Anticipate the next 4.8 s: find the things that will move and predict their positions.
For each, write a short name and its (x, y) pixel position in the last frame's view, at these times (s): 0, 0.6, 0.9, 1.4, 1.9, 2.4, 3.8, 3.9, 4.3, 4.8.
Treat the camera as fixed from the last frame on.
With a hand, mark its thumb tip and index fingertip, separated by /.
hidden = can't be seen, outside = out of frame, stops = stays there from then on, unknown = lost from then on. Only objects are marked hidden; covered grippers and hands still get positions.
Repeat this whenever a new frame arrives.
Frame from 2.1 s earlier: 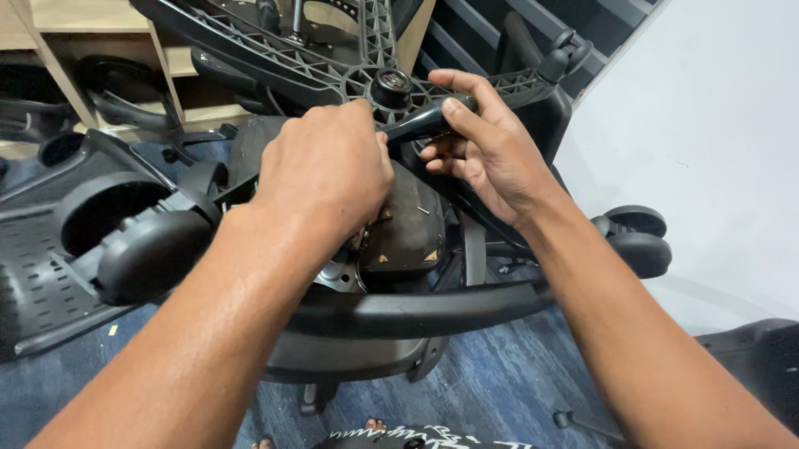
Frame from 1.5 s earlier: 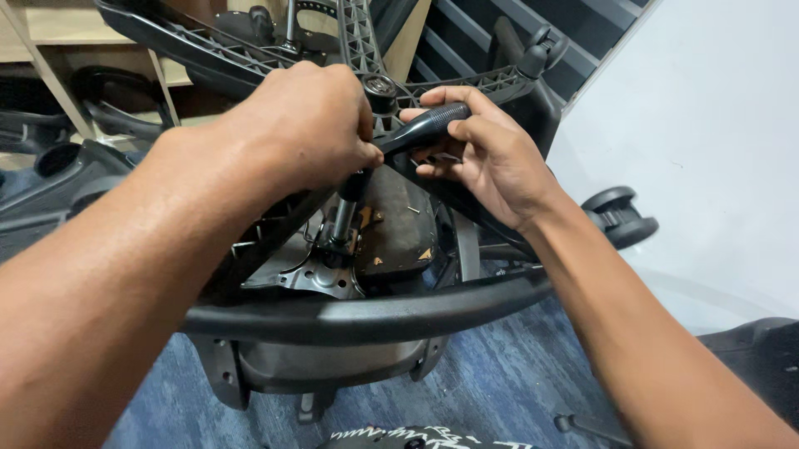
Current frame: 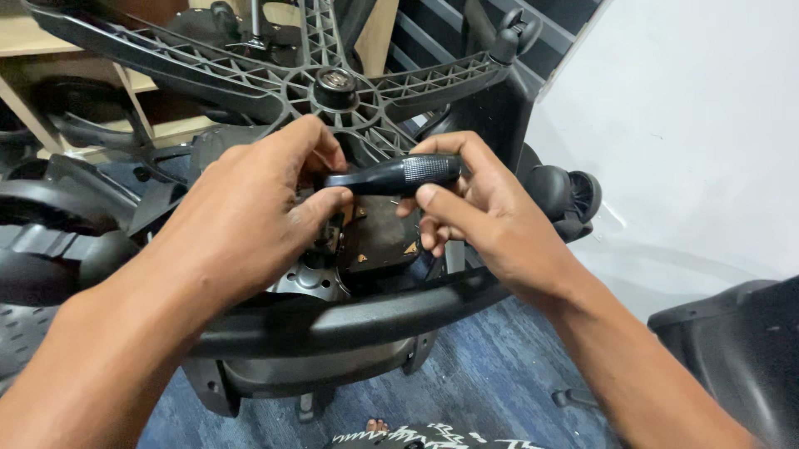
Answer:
black hand tool with textured grip: (391, 175) (391, 180) (396, 164) (377, 191) (379, 176) (364, 168) (363, 165) (359, 168) (364, 150) (366, 160)
left hand: (340, 198)/(325, 168) (357, 202)/(347, 173) (363, 180)/(356, 173) (358, 224)/(353, 178) (358, 201)/(350, 177) (349, 197)/(330, 154) (323, 191)/(313, 168) (321, 206)/(311, 170) (318, 176)/(316, 153) (322, 180)/(316, 161)
right hand: (425, 187)/(420, 168) (417, 192)/(400, 182) (438, 152)/(421, 189) (409, 182)/(397, 180) (411, 164)/(396, 170) (390, 142)/(388, 176) (394, 169)/(382, 145) (393, 170)/(381, 148) (393, 142)/(389, 123) (398, 152)/(378, 122)

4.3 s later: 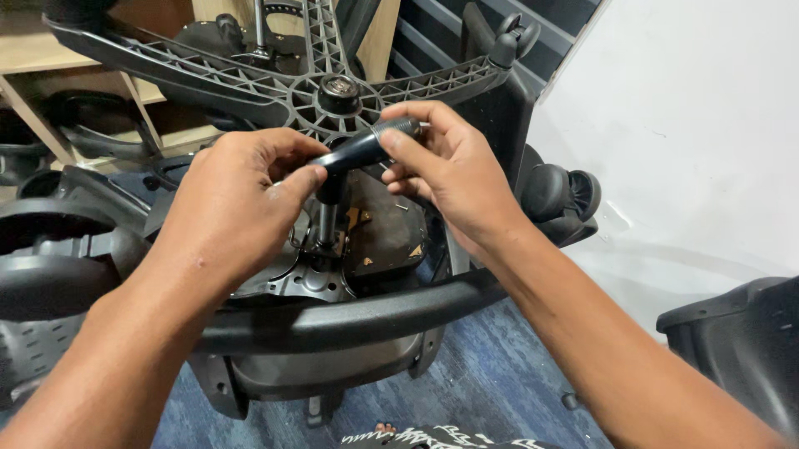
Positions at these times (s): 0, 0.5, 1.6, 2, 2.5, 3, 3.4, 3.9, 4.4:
black hand tool with textured grip: (362, 148) (365, 158) (358, 138) (357, 149) (373, 142) (364, 142) (375, 144) stops
left hand: (320, 174)/(318, 154) (324, 177)/(318, 161) (320, 170)/(303, 155) (335, 185)/(313, 146) (333, 174)/(319, 174) (344, 183)/(316, 145) (357, 188)/(323, 166) (346, 177)/(323, 158) (342, 173)/(328, 172)
right hand: (387, 139)/(385, 123) (394, 149)/(375, 123) (389, 112)/(376, 137) (387, 116)/(375, 123) (402, 122)/(374, 106) (407, 93)/(382, 110) (408, 97)/(386, 102) (405, 106)/(381, 106) (417, 106)/(382, 105)

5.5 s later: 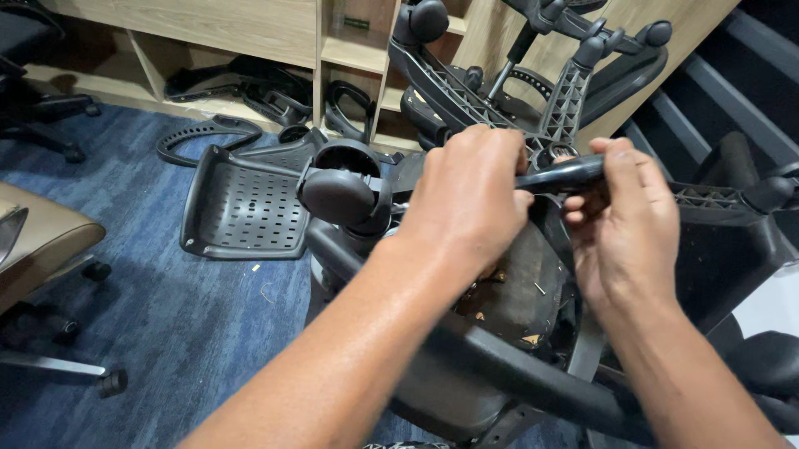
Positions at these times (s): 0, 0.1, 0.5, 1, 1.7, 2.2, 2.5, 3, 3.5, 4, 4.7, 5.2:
black hand tool with textured grip: (562, 175) (579, 169) (555, 184) (566, 191) (560, 194) (553, 191) (553, 193) (556, 186) (549, 192) (557, 196) (547, 196) (554, 186)
left hand: (525, 196)/(511, 167) (532, 195)/(521, 168) (504, 199)/(502, 180) (521, 222)/(502, 186) (519, 213)/(511, 188) (510, 216)/(506, 193) (510, 213)/(506, 190) (509, 203)/(503, 189) (506, 204)/(501, 188) (514, 198)/(505, 191) (511, 189)/(504, 187) (518, 193)/(505, 176)
right hand: (624, 143)/(598, 150) (636, 136)/(610, 143) (600, 172)/(579, 160) (601, 160)/(585, 183) (589, 170)/(577, 185) (588, 180)/(579, 173) (592, 170)/(573, 186) (585, 196)/(585, 165) (579, 185)/(577, 179) (594, 198)/(579, 172) (593, 188)/(567, 181) (608, 152)/(571, 175)

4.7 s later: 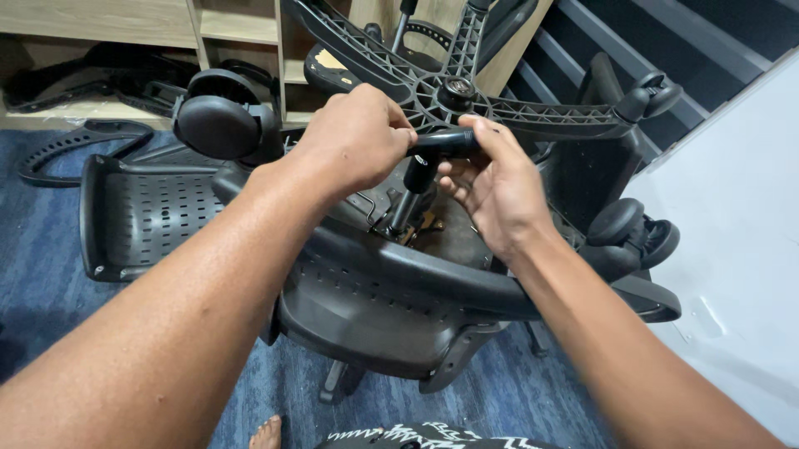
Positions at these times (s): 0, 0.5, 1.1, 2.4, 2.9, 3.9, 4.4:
left hand: (412, 139)/(407, 138) (418, 142)/(404, 127) (407, 144)/(400, 127) (408, 148)/(388, 155) (415, 153)/(403, 139) (432, 157)/(417, 125) (416, 155)/(401, 138)
right hand: (485, 125)/(463, 123) (490, 87)/(464, 116) (475, 97)/(451, 123) (473, 109)/(462, 115) (463, 99)/(455, 116) (469, 94)/(463, 118) (488, 121)/(467, 108)

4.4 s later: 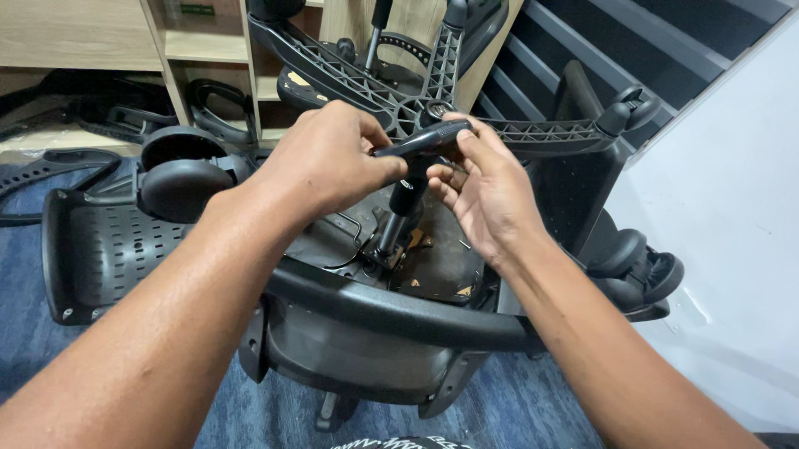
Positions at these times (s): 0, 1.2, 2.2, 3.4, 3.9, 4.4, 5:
black hand tool with textured grip: (426, 140) (426, 158) (439, 156) (442, 164) (433, 161) (432, 158) (421, 157)
left hand: (397, 171)/(380, 154) (396, 178)/(381, 154) (404, 187)/(397, 158) (411, 170)/(383, 163) (405, 176)/(389, 153) (405, 168)/(387, 161) (391, 170)/(374, 160)
right hand: (466, 132)/(445, 120) (458, 139)/(445, 140) (475, 117)/(453, 146) (479, 126)/(455, 153) (464, 144)/(446, 148) (466, 146)/(448, 143) (454, 152)/(438, 141)

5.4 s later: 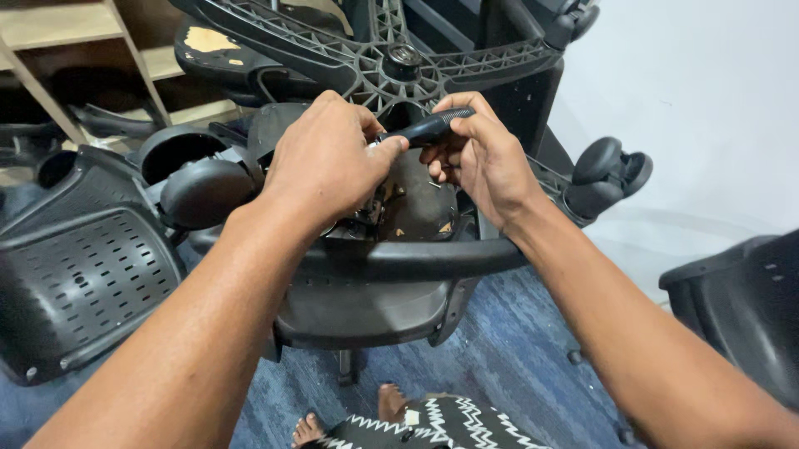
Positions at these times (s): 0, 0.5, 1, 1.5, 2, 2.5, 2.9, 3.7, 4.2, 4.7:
black hand tool with textured grip: (424, 130) (450, 140) (460, 137) (471, 128) (471, 132) (498, 95) (545, 58) (491, 167) (473, 171) (440, 191)
black five-spoke chair base with casters: (401, 64) (401, 64) (442, 85) (435, 74) (403, 74) (380, 83) (361, 85) (425, 41) (445, 44) (334, 46)
left hand: (400, 148)/(375, 143) (424, 158)/(397, 161) (433, 153)/(418, 142) (446, 143)/(442, 120) (430, 152)/(426, 127) (450, 125)/(439, 96) (507, 95)/(495, 54) (508, 110)/(499, 130) (561, 79)/(554, 70) (450, 136)/(437, 118)
right hand: (459, 123)/(441, 112) (479, 134)/(466, 121) (478, 127)/(466, 131) (500, 111)/(491, 108) (491, 134)/(494, 111) (511, 104)/(521, 49) (565, 63)/(569, 31) (494, 173)/(490, 157) (470, 176)/(473, 173) (445, 193)/(436, 178)

